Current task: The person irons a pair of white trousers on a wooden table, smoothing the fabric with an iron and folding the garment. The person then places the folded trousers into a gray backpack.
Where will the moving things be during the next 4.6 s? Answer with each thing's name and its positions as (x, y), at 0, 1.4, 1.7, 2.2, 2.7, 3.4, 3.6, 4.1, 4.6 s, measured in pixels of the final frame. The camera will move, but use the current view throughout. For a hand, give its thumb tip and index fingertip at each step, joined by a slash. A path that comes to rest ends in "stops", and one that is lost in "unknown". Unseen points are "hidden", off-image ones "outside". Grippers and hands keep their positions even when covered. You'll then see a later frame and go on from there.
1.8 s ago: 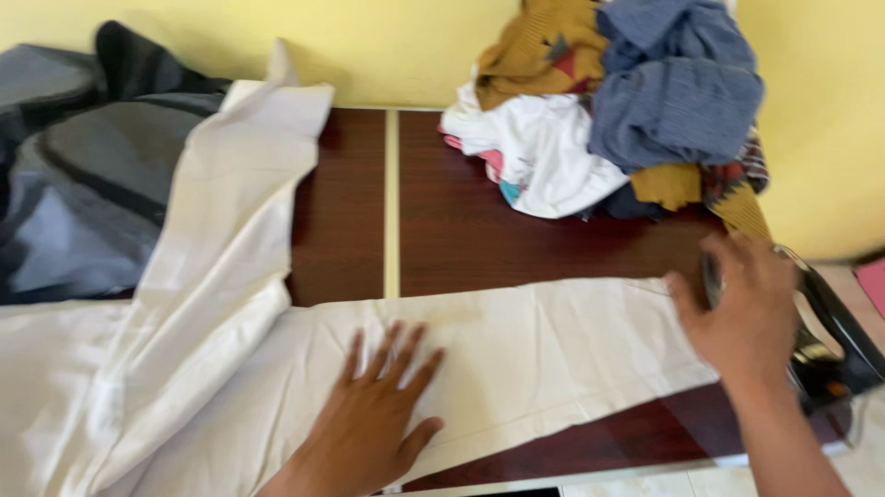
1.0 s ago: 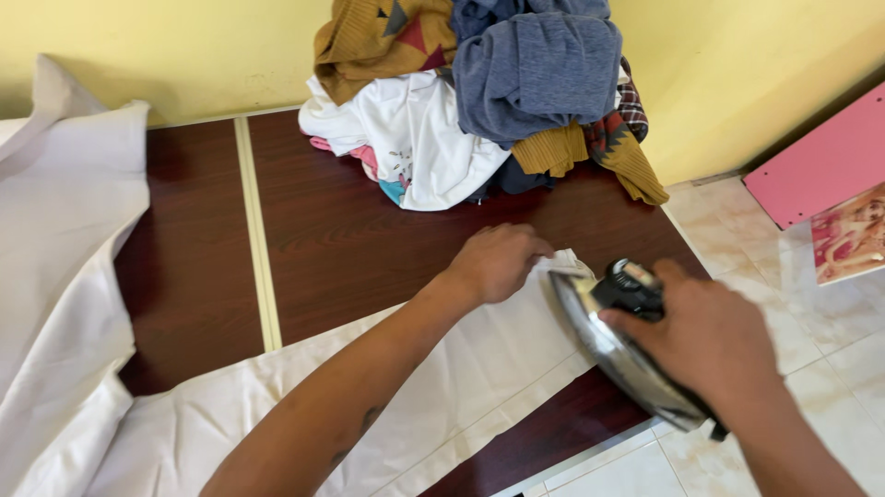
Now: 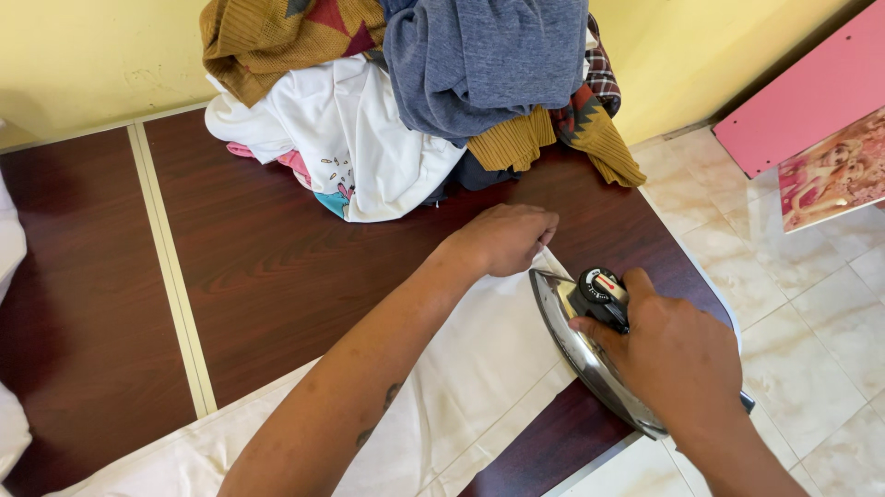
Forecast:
black and chrome clothes iron: (611, 345) (606, 333) (606, 338) (639, 346) (531, 333) (556, 380) (558, 396) (473, 387) (490, 395)
left hand: (534, 247)/(535, 243) (522, 339)/(518, 257) (515, 353)/(527, 248) (515, 293)/(517, 248) (435, 382)/(430, 301) (439, 455)/(419, 305) (443, 437)/(411, 330) outside/(328, 393) outside/(324, 386)
right hand: (571, 319)/(632, 307) (568, 309)/(620, 273) (570, 309)/(629, 286) (602, 341)/(637, 291) (504, 346)/(515, 289) (526, 417)/(531, 345) (523, 426)/(528, 346) (421, 396)/(455, 324) (450, 408)/(476, 334)

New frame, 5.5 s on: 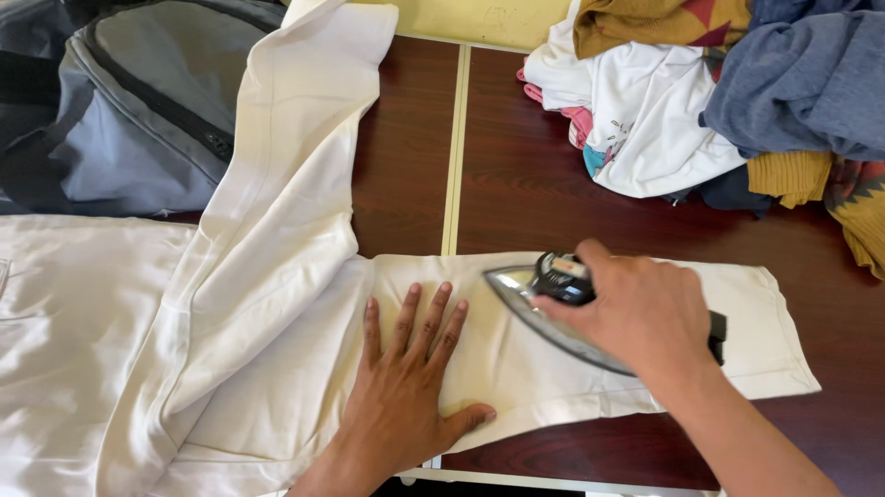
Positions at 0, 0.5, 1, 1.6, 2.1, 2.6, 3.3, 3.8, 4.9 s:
black and chrome clothes iron: (595, 311) (651, 324) (654, 322) (672, 322) (710, 314) (463, 338) (496, 305) (495, 341) (415, 332)
left hand: (495, 410)/(456, 301) (498, 407)/(460, 297) (538, 400)/(541, 327) (592, 431)/(609, 368) (551, 417)/(549, 354) (330, 331)/(316, 275) (353, 362)/(309, 285) (356, 356)/(331, 297) (316, 371)/(269, 309)
right hand: (531, 314)/(588, 279) (597, 340)/(641, 288) (604, 333)/(651, 286) (623, 333)/(675, 293) (654, 312)/(709, 276) (410, 360)/(442, 295) (449, 332)/(484, 275) (453, 384)/(473, 313) (367, 350)/(410, 289)

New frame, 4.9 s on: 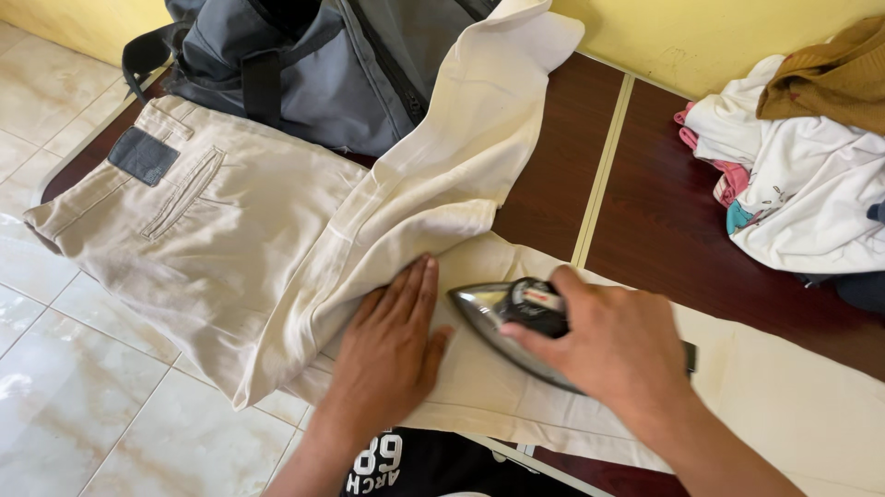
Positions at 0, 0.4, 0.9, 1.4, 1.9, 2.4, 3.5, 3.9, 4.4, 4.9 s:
black and chrome clothes iron: (556, 331) (560, 305) (543, 304) (546, 324) (579, 332) (640, 351) (735, 383) (706, 387) (821, 443) outside
left hand: (450, 331)/(426, 260) (446, 334)/(420, 264) (422, 314)/(430, 262) (429, 318)/(431, 264) (429, 319)/(426, 259) (437, 314)/(439, 256) (573, 394)/(565, 304) (641, 422)/(619, 323) (647, 427)/(662, 360) (685, 444)/(709, 382)
right hand: (506, 331)/(559, 290) (506, 298)/(563, 272) (494, 311)/(531, 259) (493, 344)/(523, 289) (534, 358)/(571, 306) (584, 363)/(631, 322) (679, 354)/(746, 348) (664, 348)/(740, 332) (779, 390)/(854, 382) (815, 479)/(872, 453)

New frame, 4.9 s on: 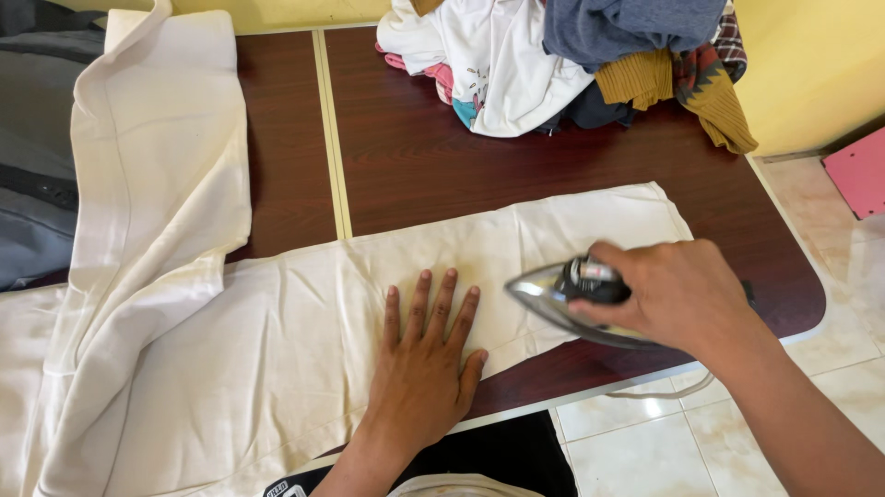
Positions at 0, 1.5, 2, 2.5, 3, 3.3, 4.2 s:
black and chrome clothes iron: (615, 297) (690, 264) (702, 262) (710, 244) (716, 247) (727, 258) (749, 264)
left hand: (481, 348)/(473, 286) (579, 251)/(596, 221) (650, 175)/(660, 168) (666, 171)/(675, 164) (641, 177)/(657, 177) (633, 200)/(647, 182) (620, 206)/(638, 174)
right hand: (573, 309)/(601, 262) (661, 216)/(724, 221) (676, 229)/(741, 232) (684, 209)/(743, 211) (687, 224)/(735, 206) (695, 228)/(745, 212) (714, 249)/(743, 225)

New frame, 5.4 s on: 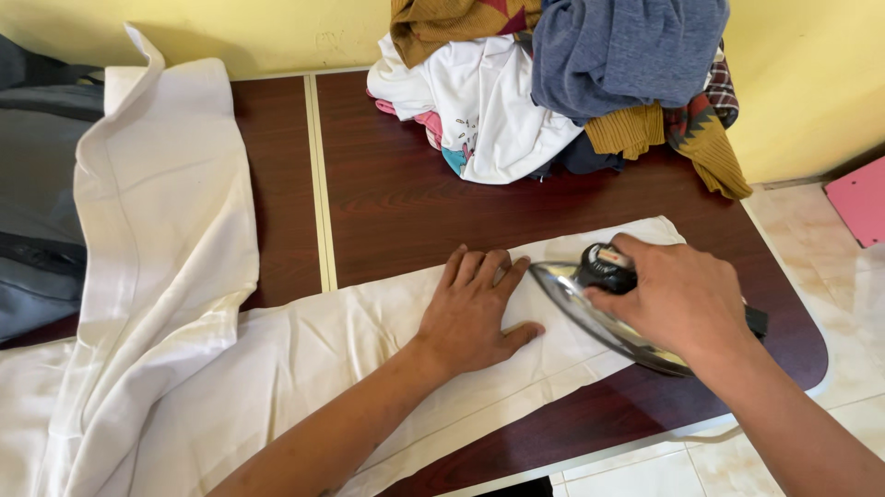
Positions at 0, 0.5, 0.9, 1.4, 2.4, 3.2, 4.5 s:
left hand: (542, 332)/(522, 258) (546, 353)/(523, 256) (549, 356)/(525, 252) (547, 357)/(524, 250) (517, 307)/(523, 256) (531, 378)/(524, 263) (536, 390)/(520, 255)
right hand: (588, 299)/(617, 250) (593, 294)/(615, 258) (592, 303)/(612, 263) (571, 299)/(623, 269) (577, 274)/(615, 248) (563, 288)/(610, 267) (574, 287)/(612, 279)

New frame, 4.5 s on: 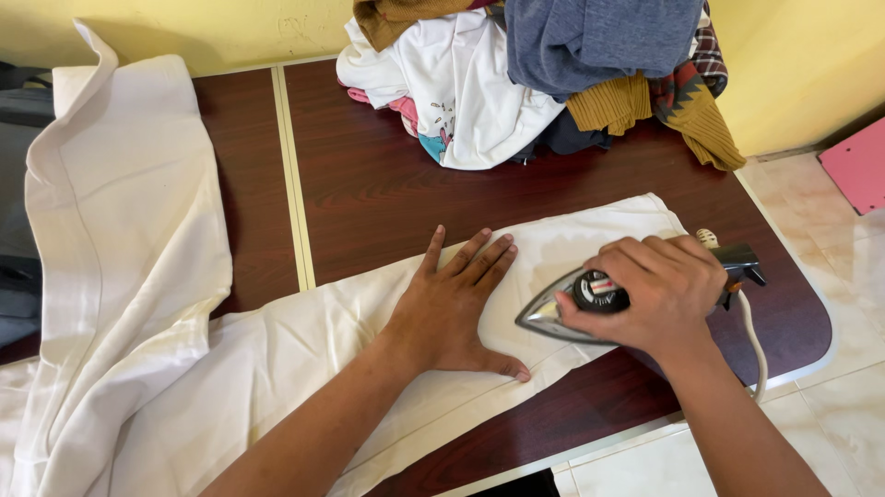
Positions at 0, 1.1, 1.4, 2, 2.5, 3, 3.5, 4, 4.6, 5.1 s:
black and chrome clothes iron: (633, 293) (640, 306) (644, 292) (601, 272) (590, 273) (417, 310) (442, 292) (448, 292) (448, 296) (441, 305)
left hand: (526, 385)/(506, 247) (531, 364)/(506, 246) (544, 359)/(502, 246) (535, 349)/(478, 236) (415, 359)/(386, 286) (351, 407)/(305, 296) (353, 417)/(327, 303) (373, 407)/(333, 307) (370, 437)/(331, 312) (373, 443)/(330, 312)
right hand: (560, 278)/(598, 268) (566, 300)/(603, 288) (575, 274)/(613, 261) (528, 242)/(569, 230) (522, 237)/(558, 227) (338, 298)/(371, 277) (377, 288)/(405, 269) (386, 289)/(416, 275) (384, 297)/(413, 280) (375, 309)/(407, 292)

